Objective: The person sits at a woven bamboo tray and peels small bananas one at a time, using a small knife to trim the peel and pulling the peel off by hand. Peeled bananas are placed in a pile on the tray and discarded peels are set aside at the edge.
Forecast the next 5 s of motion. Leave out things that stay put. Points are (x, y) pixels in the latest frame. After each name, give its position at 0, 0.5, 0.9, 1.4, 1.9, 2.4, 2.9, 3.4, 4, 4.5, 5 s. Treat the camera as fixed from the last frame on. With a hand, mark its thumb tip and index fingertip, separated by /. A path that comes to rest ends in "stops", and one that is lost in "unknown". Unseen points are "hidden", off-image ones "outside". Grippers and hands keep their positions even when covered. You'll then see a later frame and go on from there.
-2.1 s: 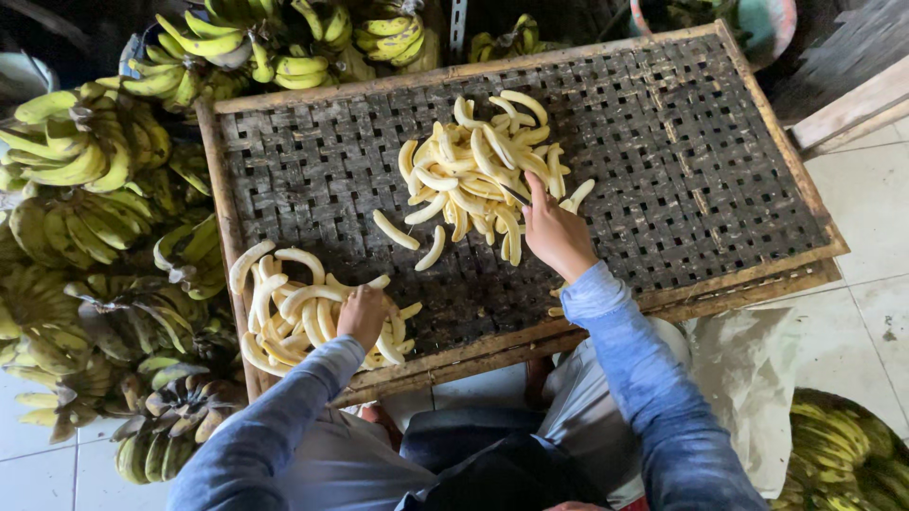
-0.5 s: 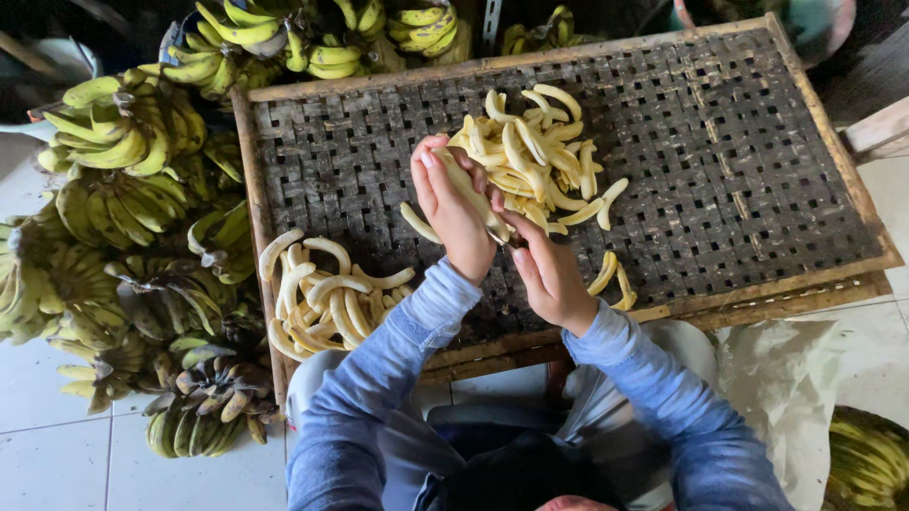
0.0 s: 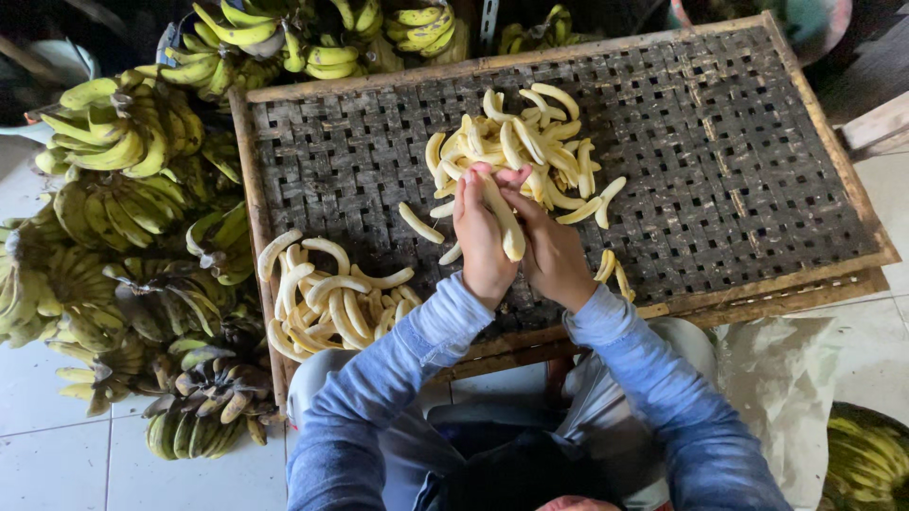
small knife with teal handle: (520, 221) (574, 176) (581, 183) (547, 185) (524, 188) (507, 239) (517, 236) (535, 217) (578, 199) (569, 200) (545, 200)
peeled banana: (503, 216) (526, 174) (519, 146) hidden hidden hidden hidden hidden hidden hidden hidden
peeled banana: (276, 248) (276, 248) (276, 248) (291, 235) (402, 187) (465, 186) (485, 193) (522, 231) (540, 272) stops
peeled banana: (293, 282) (293, 282) (293, 282) (293, 282) (293, 282) (293, 282) (293, 282) (293, 282) (293, 282) (305, 266) (317, 249)
left hand: (471, 177)/(487, 171) (493, 161)/(515, 157) (387, 195)/(381, 156) (316, 239)/(280, 226) (382, 165)/(377, 123) (410, 139)/(426, 126) (435, 153)/(453, 148) (506, 190)/(523, 180) (557, 243)/(556, 235) (316, 248)/(295, 218) (327, 224)/(325, 208)
right hand: (517, 225)/(511, 188) (570, 186)/(581, 142) (578, 190)/(591, 155) (548, 193)/(556, 161) (525, 196)/(524, 169) (513, 248)/(502, 213) (519, 249)/(513, 210) (529, 224)/(527, 188) (582, 208)/(586, 186) (575, 206)/(580, 181) (551, 208)/(553, 182)

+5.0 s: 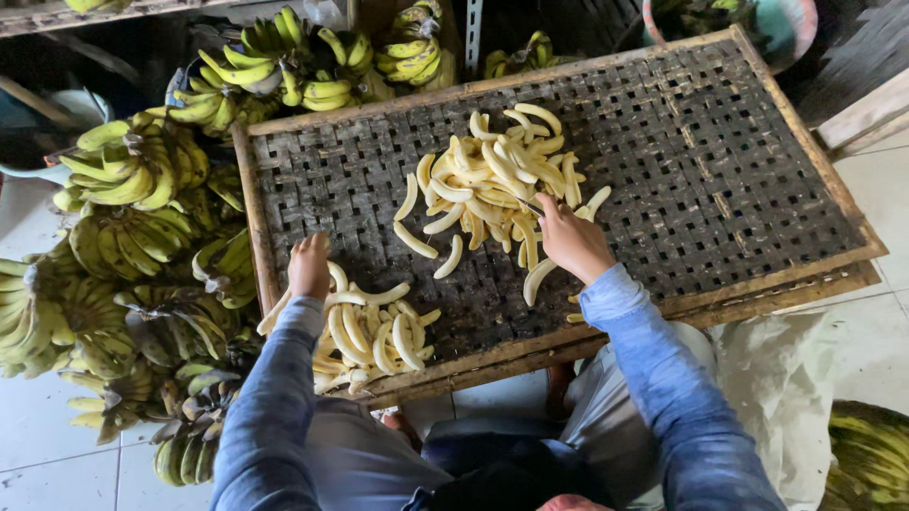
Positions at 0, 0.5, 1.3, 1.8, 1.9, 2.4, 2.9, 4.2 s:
small knife with teal handle: (537, 212) (499, 241) (510, 254) (519, 238) (520, 235) (529, 227) (543, 214) (545, 209)
peeled banana: (315, 267) (438, 191) (447, 193) (483, 211) (488, 215) (505, 238) (516, 233) (513, 268)
peeled banana: (337, 273) (337, 273) (337, 273) (337, 273) (337, 273) (337, 273) (337, 273) (317, 268)
left hand: (328, 246)/(325, 230) (399, 166)/(400, 148) (406, 175)/(420, 169) (438, 184)/(460, 183) (446, 185)/(467, 186) (494, 193)/(518, 187) (511, 200)/(533, 189) (343, 273)/(347, 267)
right hand: (543, 219)/(543, 194) (502, 259)/(485, 227) (517, 263)/(506, 223) (520, 249)/(513, 213) (520, 245)/(514, 208) (526, 232)/(518, 197) (543, 219)/(544, 187) (547, 217)/(552, 184)

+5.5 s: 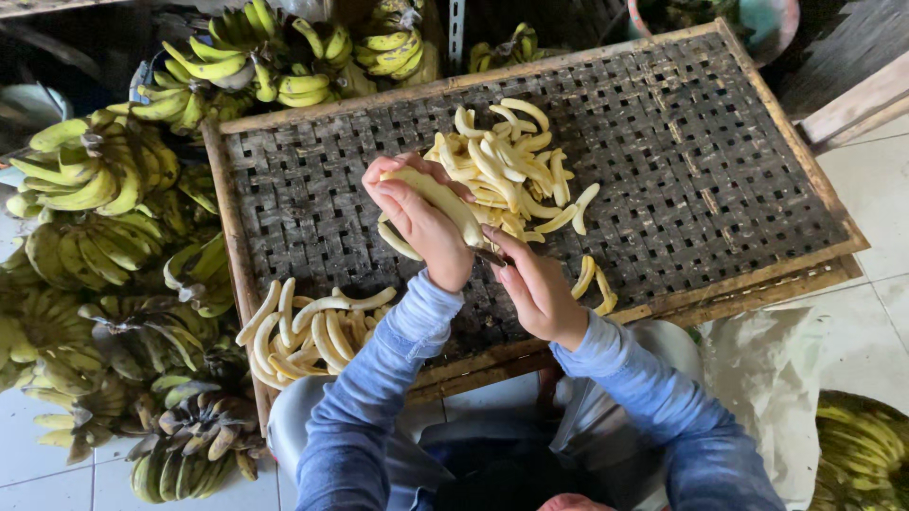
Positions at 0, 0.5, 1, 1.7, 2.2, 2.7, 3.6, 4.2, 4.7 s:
small knife with teal handle: (498, 258) (499, 249) (506, 233) (530, 217) (555, 211) (533, 214) (485, 243) (487, 243) (495, 230)
peeled banana: (438, 197) (456, 207) (480, 220) (510, 236) (501, 270) (501, 270) hidden hidden hidden
peeled banana: (318, 305) (318, 305) (318, 305) (318, 305) (318, 305) (325, 302) (421, 190) (437, 192) (470, 205)
left hand: (380, 180)/(398, 162) (398, 178)/(420, 168) (433, 178)/(459, 181) (497, 194)/(521, 187) (435, 229)/(442, 219) (358, 307)/(358, 291) (372, 161)/(357, 125) (381, 167)/(394, 145) (416, 169)/(435, 157)
right hand: (505, 268)/(491, 228) (501, 253)/(492, 217) (506, 238)/(500, 204) (530, 217)/(530, 191) (556, 216)/(561, 189) (537, 219)/(540, 194) (487, 255)/(471, 220) (490, 250)/(480, 218) (499, 240)/(490, 205)

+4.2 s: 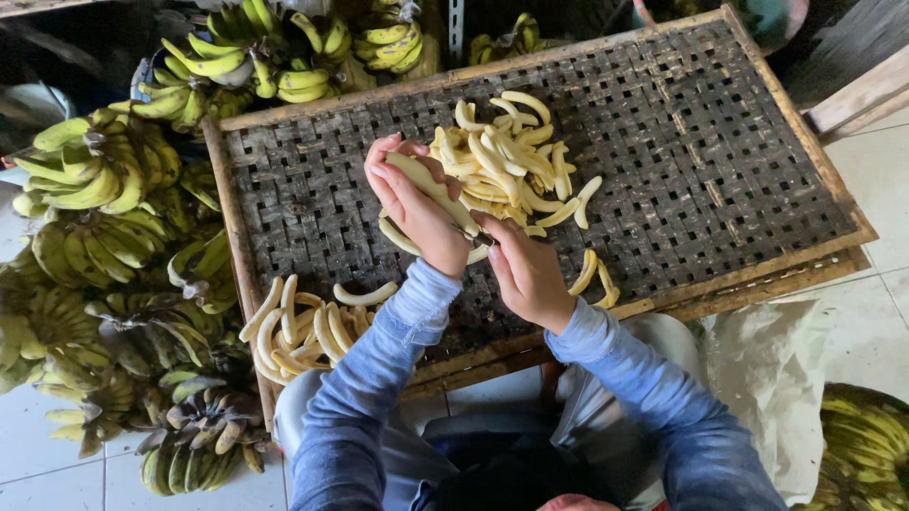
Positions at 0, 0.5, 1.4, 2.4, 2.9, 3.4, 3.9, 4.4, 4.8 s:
small knife with teal handle: (487, 238) (496, 225) (543, 191) (529, 199) (527, 201) (493, 247) (487, 242) (487, 247) (496, 234)
peeled banana: (432, 189) (467, 201) (511, 238) (494, 269) (494, 269) hidden hidden hidden hidden
peeled banana: (264, 309) (264, 309) (264, 309) (261, 311) (295, 267) (440, 196) (450, 189) (450, 184) (476, 197)
left hand: (380, 163)/(393, 141) (416, 164)/(435, 152) (505, 194)/(524, 188) (293, 277)/(280, 277) (312, 249)/(301, 248) (380, 173)/(390, 154) (407, 158)/(424, 147) (414, 158)/(430, 143) (438, 164)/(456, 152)
right hand: (491, 245)/(480, 213) (500, 235)/(491, 200) (552, 199)/(551, 168) (535, 206)/(536, 180) (534, 210)/(535, 185) (499, 230)/(471, 219) (489, 251)/(482, 221) (493, 255)/(484, 216) (502, 243)/(496, 207)

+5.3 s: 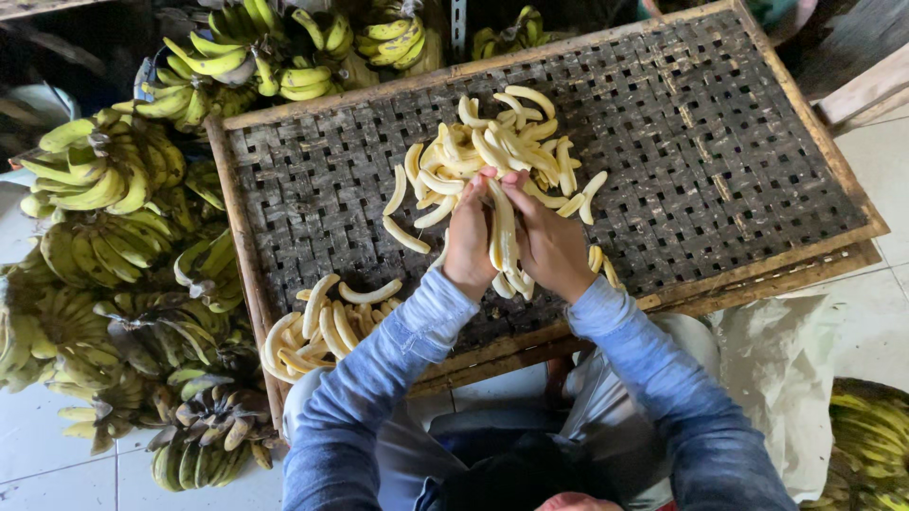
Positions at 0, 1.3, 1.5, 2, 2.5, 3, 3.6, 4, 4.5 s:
small knife with teal handle: (518, 217) (539, 191) (530, 192) (481, 255) (491, 253) (503, 240) (543, 194) (574, 191) (547, 205)
peeled banana: (315, 301) (322, 293) (330, 269) (433, 220) (448, 200) (484, 232) (510, 236) hidden hidden
left hand: (476, 178)/(492, 174) (332, 278)/(329, 268) (329, 263)/(331, 232) (390, 190)/(411, 177) (402, 169)/(420, 163) (448, 189)/(463, 188) (495, 192)/(522, 188) (406, 241)/(401, 218) (383, 305)/(374, 284)
right hand: (511, 221)/(510, 184) (541, 198)/(545, 168) (531, 200)/(533, 172) (489, 265)/(477, 230) (498, 260)/(487, 225) (503, 243)/(492, 207) (549, 200)/(552, 164) (570, 194)/(598, 157) (540, 204)/(552, 192)

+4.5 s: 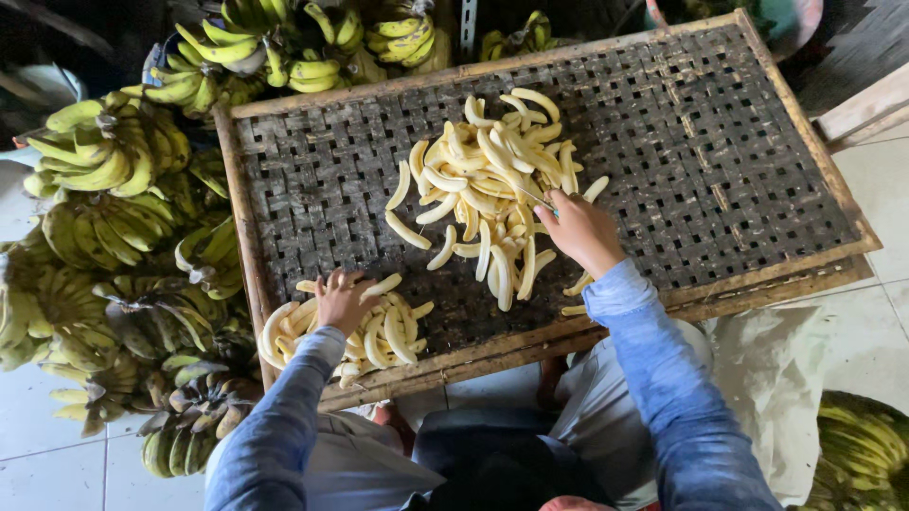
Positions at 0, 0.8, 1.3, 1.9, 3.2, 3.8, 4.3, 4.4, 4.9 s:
small knife with teal handle: (547, 207) (520, 220) (514, 239) (512, 236) (539, 216) (566, 190) (544, 189) stops
peeled banana: (372, 291) (430, 211) (467, 170) (461, 172) (527, 228) (511, 254) stops
left hand: (380, 301)/(372, 279) (409, 200)/(417, 190) (450, 150)/(452, 131) (428, 150)/(431, 128) (505, 196)/(519, 186) (400, 237)/(400, 215) (338, 293)/(329, 283) (351, 296)/(319, 282) (347, 306)/(328, 290)
right hand: (541, 206)/(553, 195) (513, 219)/(517, 198) (521, 235)/(503, 219) (516, 242)/(509, 216) (528, 213)/(531, 184) (570, 195)/(576, 160) (545, 196)/(549, 165) stops

